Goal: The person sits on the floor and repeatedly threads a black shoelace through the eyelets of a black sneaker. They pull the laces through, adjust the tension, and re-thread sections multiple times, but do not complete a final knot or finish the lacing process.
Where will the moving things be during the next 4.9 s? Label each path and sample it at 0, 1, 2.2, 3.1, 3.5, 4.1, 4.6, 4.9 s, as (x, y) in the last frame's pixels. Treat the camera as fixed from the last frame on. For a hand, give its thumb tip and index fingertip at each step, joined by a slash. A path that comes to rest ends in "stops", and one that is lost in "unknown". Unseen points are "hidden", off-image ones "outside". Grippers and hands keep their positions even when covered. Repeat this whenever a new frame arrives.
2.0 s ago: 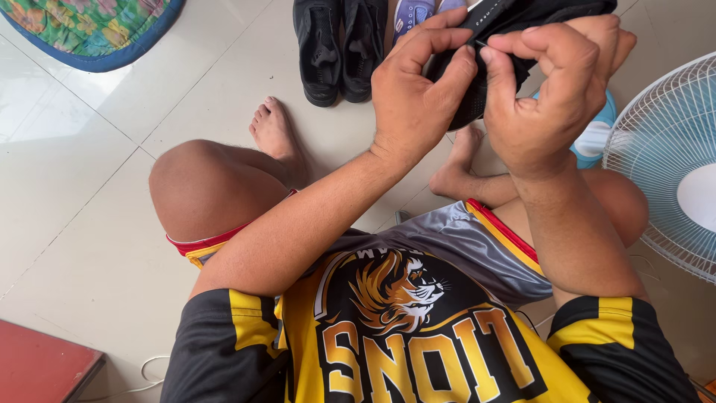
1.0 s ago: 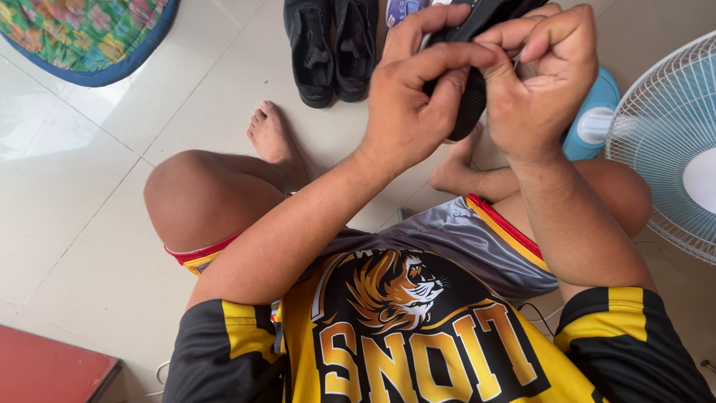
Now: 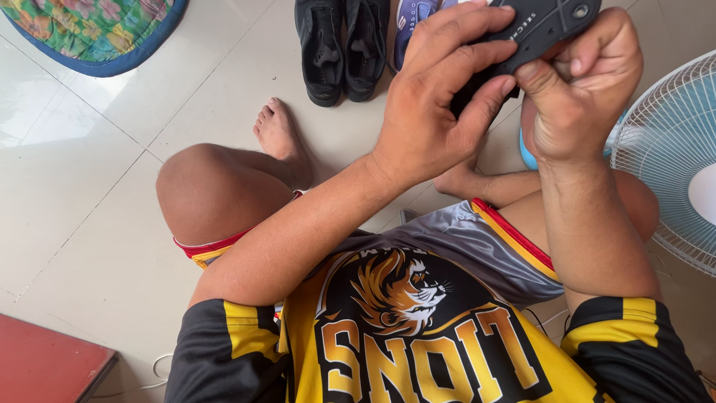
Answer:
black sneaker with white sole: (517, 47) (508, 61) (529, 58) (540, 56) (531, 58) (533, 59) (524, 67) (525, 73)
left hand: (505, 85)/(508, 50) (485, 69)/(477, 47) (501, 98)/(498, 75) (514, 103)/(521, 71) (501, 88)/(515, 59) (504, 90)/(511, 70) (492, 79)/(492, 67) (508, 106)/(489, 73)
right hand: (527, 65)/(576, 68) (514, 58)/(552, 71) (514, 73)/(559, 96) (534, 79)/(596, 89) (529, 80)/(579, 96) (531, 80)/(597, 87) (522, 79)/(579, 86) (524, 80)/(578, 84)

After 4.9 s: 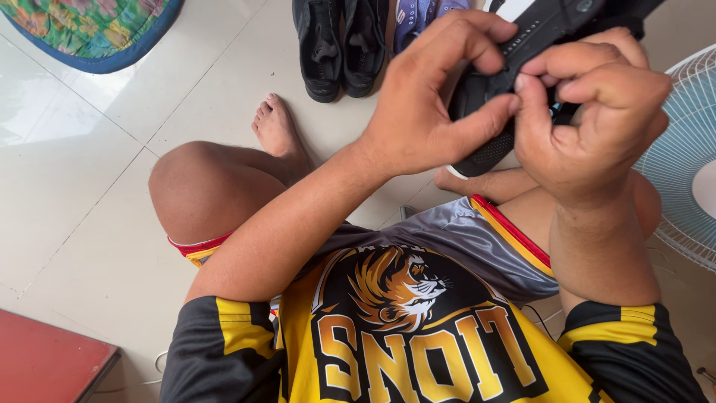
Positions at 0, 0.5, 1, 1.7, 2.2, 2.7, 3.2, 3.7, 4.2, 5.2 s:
black sneaker with white sole: (524, 65) (524, 65) (521, 75) (543, 77) (528, 102) (537, 98) (539, 102) (540, 109) (532, 103) (483, 140)
black shoelace: hidden (530, 87) (527, 98) (532, 128) (510, 92) (521, 148) (514, 151) (519, 155) (518, 150) (535, 197)
left hand: (506, 100)/(486, 65) (490, 85)/(479, 61) (487, 94)/(516, 60) (489, 89)/(491, 83) (480, 87)/(478, 75) (496, 126)/(487, 115) (496, 108)/(494, 99) (505, 118)/(501, 109) (485, 99)/(493, 88) (451, 95)/(464, 88)
right hand: (523, 72)/(579, 76) (528, 72)/(568, 80) (543, 79)/(606, 67) (585, 42)/(632, 53) (543, 51)/(538, 57) (575, 43)/(547, 46) (588, 76)/(582, 79) (580, 88)/(562, 93) (588, 74)/(591, 78) (588, 139)/(590, 133)

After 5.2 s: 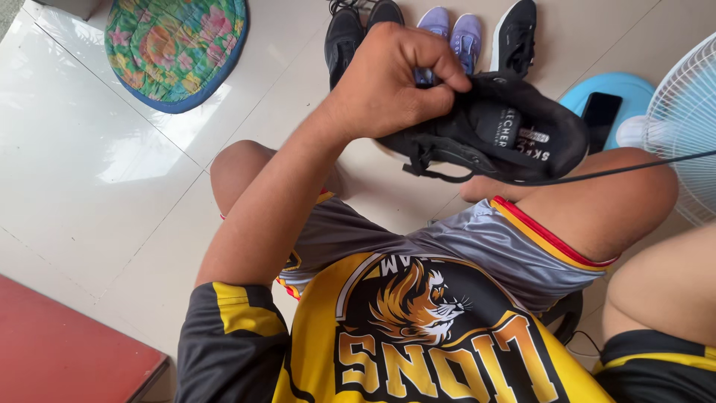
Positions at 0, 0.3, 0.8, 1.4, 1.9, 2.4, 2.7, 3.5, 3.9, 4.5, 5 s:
black sneaker with white sole: (481, 129) (489, 132) (497, 122) (490, 125) (504, 129) (511, 99) (506, 95) (501, 94) (506, 94) (518, 101) (498, 108)
black shoelace: (537, 181) (454, 172) (487, 155) (478, 146) (479, 152) (494, 141) (495, 133) (494, 122) (495, 122) (511, 135) (500, 150)
left hand: (449, 91)/(459, 84) (468, 96)/(481, 83) (475, 93)/(482, 82) (460, 108)/(476, 99) (475, 116)/(491, 111) (451, 108)/(479, 101) (475, 118)/(491, 105) (468, 93)/(468, 87) (446, 102)/(473, 80) (495, 120)/(495, 106) (479, 92)/(475, 85)
right hand: (585, 123)/(581, 115) (542, 124)/(529, 124) (502, 98)/(494, 94) (500, 115)/(473, 114) (499, 120)/(474, 116) (515, 107)/(495, 107) (512, 97)/(490, 102) (529, 54)/(526, 50) (544, 55)/(556, 47) (576, 62)/(596, 60) (546, 56)/(529, 57)

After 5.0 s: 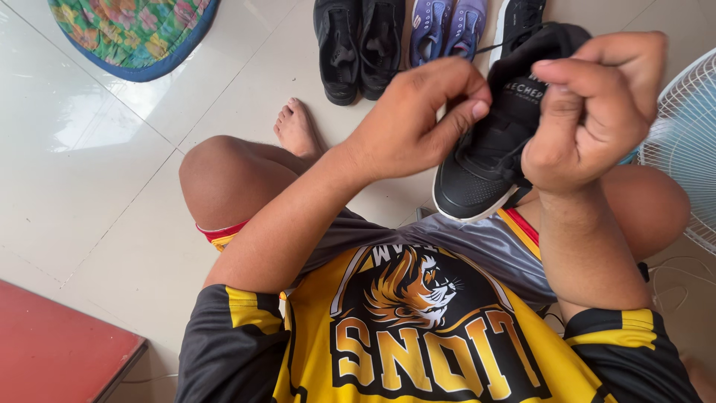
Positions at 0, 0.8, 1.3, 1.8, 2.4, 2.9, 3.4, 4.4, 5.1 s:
black sneaker with white sole: (503, 123) (507, 129) (473, 91) (478, 76) (517, 112) (534, 116) (536, 109) (518, 107) (505, 110)
black shoelace: (501, 166) (499, 170) (546, 88) (510, 78) (537, 92) (552, 93) (559, 87) (546, 103) (514, 132)
left hand: (485, 106)/(481, 98) (478, 146)/(485, 131) (452, 94)/(449, 86) (447, 79)/(447, 73) (482, 105)/(482, 97) (490, 154)/(500, 134) (493, 147)/(502, 129) (478, 140)/(498, 132) (489, 145)/(498, 140)
right hand: (558, 69)/(540, 68) (545, 72)/(524, 74) (579, 89)/(571, 86) (515, 115)/(502, 110) (619, 137)/(638, 113) (646, 174)/(689, 161) (632, 188)/(667, 194) (533, 137)/(573, 123) (518, 127)/(559, 136)

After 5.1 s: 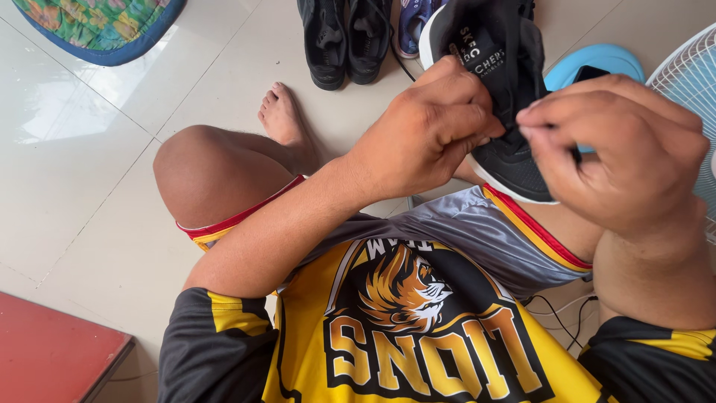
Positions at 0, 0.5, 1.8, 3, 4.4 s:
black sneaker with white sole: (503, 101) (507, 114) (477, 169) (492, 160) (481, 141)
black shoelace: (515, 125) (511, 142) (490, 173) (500, 155) (491, 132)
left hand: (487, 138)/(497, 133) (484, 145)/(495, 143) (471, 156)/(493, 153) (501, 139)/(514, 127) (482, 142)/(505, 125)
right hand: (519, 119)/(563, 129) (517, 127)/(568, 123) (498, 158)/(542, 142) (509, 151)/(562, 141) (503, 116)/(556, 105)

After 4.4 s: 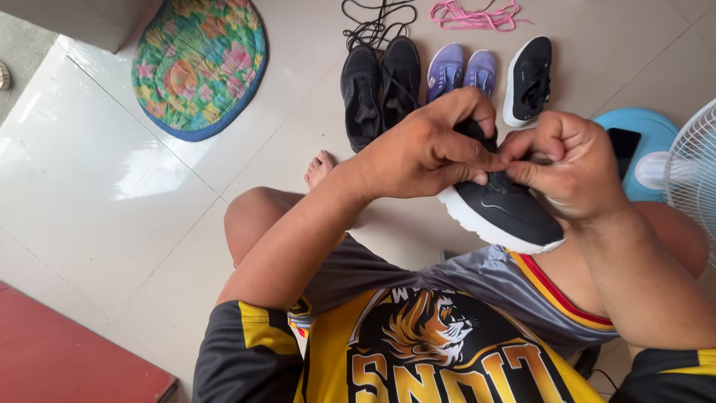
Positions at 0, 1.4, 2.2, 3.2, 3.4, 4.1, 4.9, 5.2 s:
black sneaker with white sole: (487, 185) (480, 174) (484, 182) (490, 158) (489, 158) (503, 132) (503, 132) (504, 123)
black shoelace: (499, 179) (488, 170) (496, 177) (510, 153) hidden hidden hidden hidden
left hand: (483, 184)/(499, 169) (468, 178)/(484, 159) (474, 181)/(485, 162) (486, 155)/(490, 139) (484, 155)/(488, 133) (489, 170)/(500, 145) (492, 177)/(493, 146) (495, 177)/(490, 150)
right hand: (509, 166)/(554, 156) (494, 156)/(531, 127) (504, 167)/(536, 144) (514, 142)/(552, 145) (510, 140)/(550, 150) (507, 152)/(546, 159) (502, 154)/(542, 153) (507, 145)/(537, 167)

